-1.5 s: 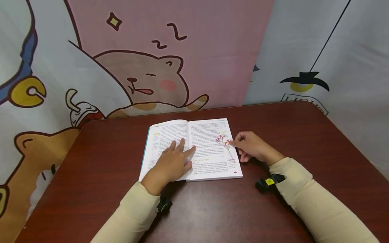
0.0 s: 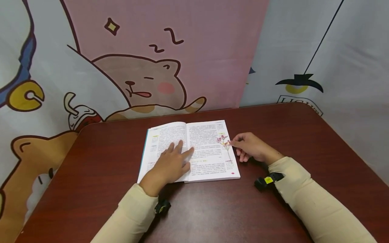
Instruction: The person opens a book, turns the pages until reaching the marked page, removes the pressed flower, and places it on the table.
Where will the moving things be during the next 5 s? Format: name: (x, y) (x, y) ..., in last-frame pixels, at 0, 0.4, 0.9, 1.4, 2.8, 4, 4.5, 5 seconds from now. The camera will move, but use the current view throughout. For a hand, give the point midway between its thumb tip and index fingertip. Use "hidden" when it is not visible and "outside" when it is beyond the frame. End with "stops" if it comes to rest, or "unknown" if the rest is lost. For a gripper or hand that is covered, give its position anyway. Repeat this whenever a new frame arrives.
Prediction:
pressed pink flower sprig: (225, 143) (229, 138) (236, 138) stops
right hand: (235, 144) (240, 139) (245, 137) (249, 140) (241, 149) (238, 161) stops

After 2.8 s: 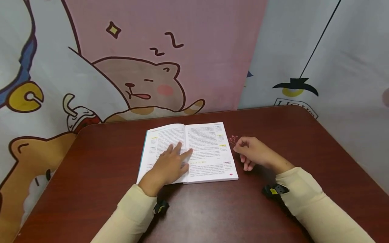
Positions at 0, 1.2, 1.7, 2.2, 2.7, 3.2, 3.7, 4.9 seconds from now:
paperback book with teal cover: (187, 153) (187, 153) (187, 152) (187, 152) (187, 151) (188, 150) (190, 150) (209, 148)
left hand: (195, 158) (183, 172) (169, 172) (156, 166) (149, 160) (152, 158) (162, 150) (209, 146)
right hand: (239, 150) (236, 163) stops

